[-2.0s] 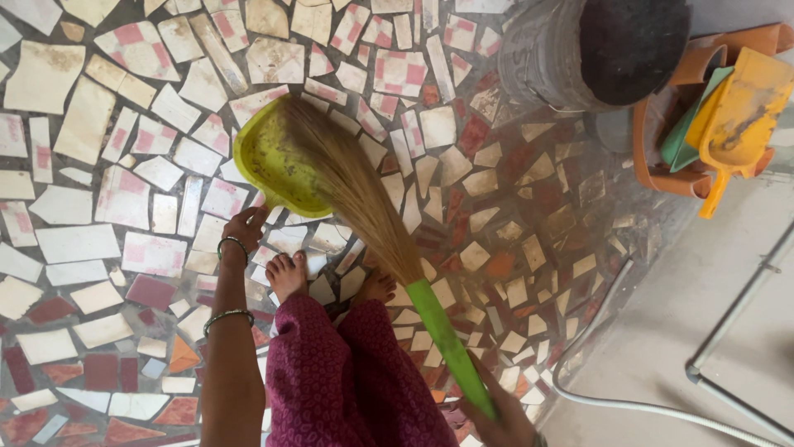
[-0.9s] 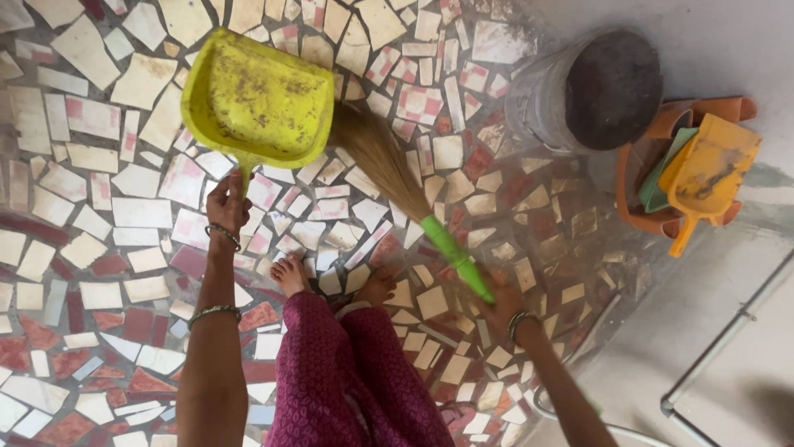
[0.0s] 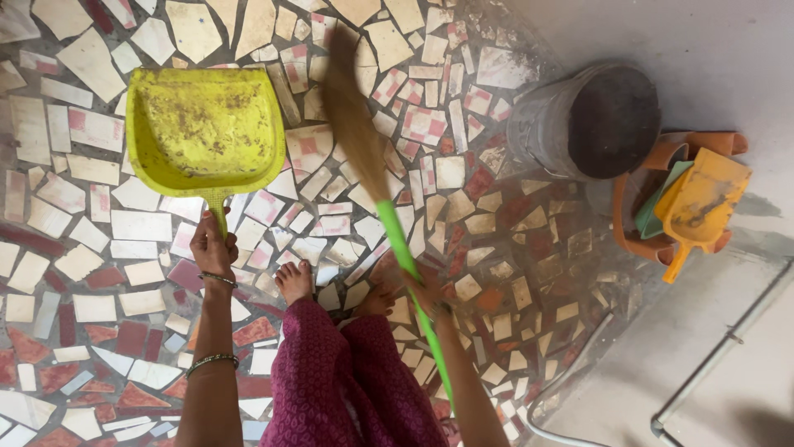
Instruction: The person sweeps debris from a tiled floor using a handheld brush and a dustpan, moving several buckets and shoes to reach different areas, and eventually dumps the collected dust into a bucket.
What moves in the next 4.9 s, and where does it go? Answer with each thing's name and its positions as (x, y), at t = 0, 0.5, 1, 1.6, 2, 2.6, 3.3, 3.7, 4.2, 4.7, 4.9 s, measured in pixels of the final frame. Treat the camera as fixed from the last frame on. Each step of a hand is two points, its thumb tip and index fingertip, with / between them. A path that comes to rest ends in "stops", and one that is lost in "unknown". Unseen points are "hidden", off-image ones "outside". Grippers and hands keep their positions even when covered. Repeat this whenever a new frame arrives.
lime green dustpan: (205, 134) (269, 137) (324, 149) (350, 168) (354, 170) (354, 170) (344, 174) stops
grass broom with green handle: (385, 205) (444, 274) (484, 261) (473, 256) (495, 219) (525, 218) (456, 283) (501, 127) (462, 275) (478, 270) (512, 178)
left hand: (205, 212)/(227, 211) (255, 207)/(269, 209) (294, 202)/(297, 208) (323, 206)/(318, 211) (326, 207)/(320, 213) (324, 207)/(318, 212) (321, 206)/(315, 209) stops
right hand: (398, 269)/(404, 250) (480, 348)/(492, 321) (497, 350)/(514, 327) (481, 344)/(497, 332) (497, 301)/(517, 270) (516, 305)/(545, 277) (486, 383)/(498, 342) (508, 218)/(521, 226) (494, 378)/(504, 338) (504, 369)/(519, 326) (532, 281)/(544, 242)

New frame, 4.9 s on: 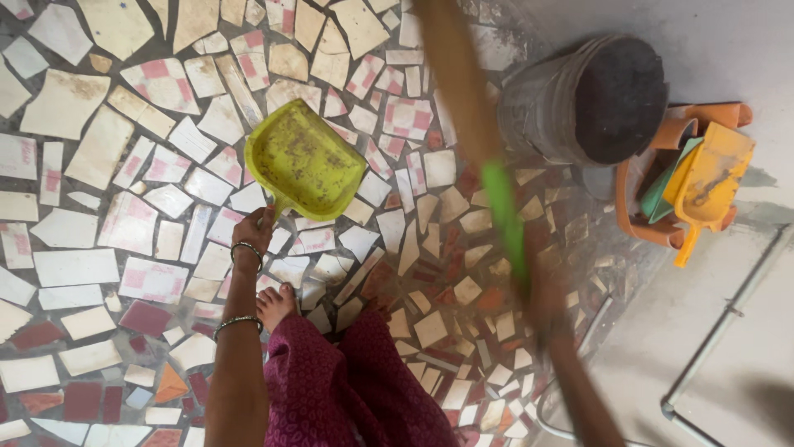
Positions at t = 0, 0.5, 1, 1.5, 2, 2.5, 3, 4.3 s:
lime green dustpan: (304, 163) (285, 145) (288, 138) (269, 134) (257, 129) (236, 139) (240, 133) (251, 156)
grass broom with green handle: (491, 164) (452, 109) (475, 233) (437, 141) (400, 48) (422, 198) (348, 25) (502, 206)
left hand: (271, 207)/(271, 212) (253, 191)/(250, 198) (254, 186)/(251, 194) (240, 184)/(242, 193) (232, 185)/(235, 196) (222, 191)/(225, 201) (221, 195)/(226, 204) (221, 217)/(224, 220)
right hand: (519, 279)/(531, 235) (508, 211)/(503, 192) (522, 344)/(531, 295) (491, 239)/(495, 209) (454, 152)/(456, 102) (502, 283)/(494, 247) (418, 130)/(409, 77) (518, 311)/(540, 273)

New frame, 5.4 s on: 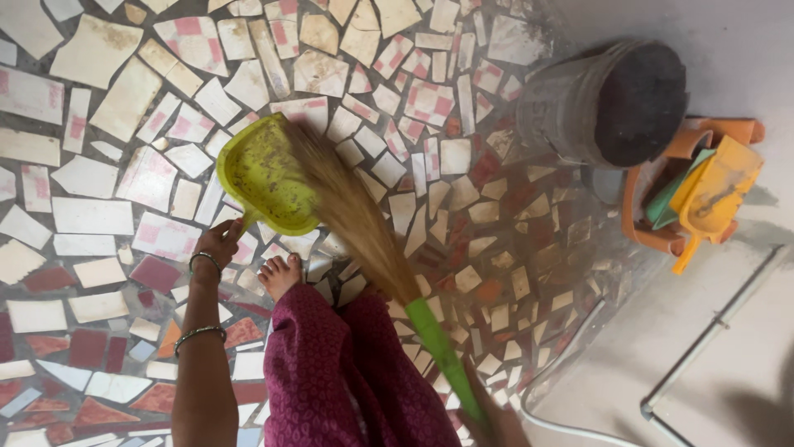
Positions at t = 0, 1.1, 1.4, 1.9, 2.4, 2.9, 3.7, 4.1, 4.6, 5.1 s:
lime green dustpan: (273, 176) (609, 63) (579, 90) (581, 94) (575, 51) outside outside outside (459, 157) (602, 344)
grass broom with green handle: (413, 298) (406, 370) (412, 371) (423, 372) (472, 252) (403, 158) (396, 178) (404, 227) (450, 367) outside
dark grey bucket: (603, 104) (603, 104) (603, 104) (603, 104) (558, 97) outside outside stops
left hand: (241, 222)/(240, 226) (545, 82)/(542, 76) (527, 109)/(533, 102) (528, 113)/(546, 93) (516, 91)/(530, 63) outside outside outside (395, 203)/(383, 215) (533, 373)/(519, 379)
right hand: (463, 414)/(473, 364) (440, 411)/(473, 390) (440, 377)/(471, 358) (395, 420)/(425, 395) (424, 325)/(465, 301) (371, 250)/(414, 215) (358, 293)/(399, 260) (352, 338)/(392, 307) outside/(395, 440) outside

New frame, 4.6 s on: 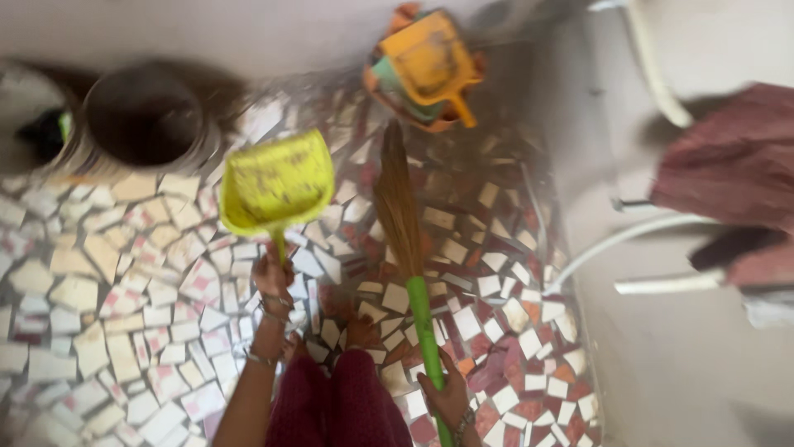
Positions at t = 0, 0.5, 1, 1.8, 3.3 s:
lime green dustpan: (277, 186) (458, 173) (587, 115) (682, 63) outside
grass broom with green handle: (414, 278) (585, 253) (719, 124) (683, 118) outside
left hand: (270, 240)/(284, 249) (432, 234)/(437, 245) (566, 176)/(566, 182) (672, 119)/(671, 124) outside
right hand: (417, 377)/(437, 348) (569, 353)/(595, 326) (718, 212)/(751, 181) (697, 161)/(712, 135) outside

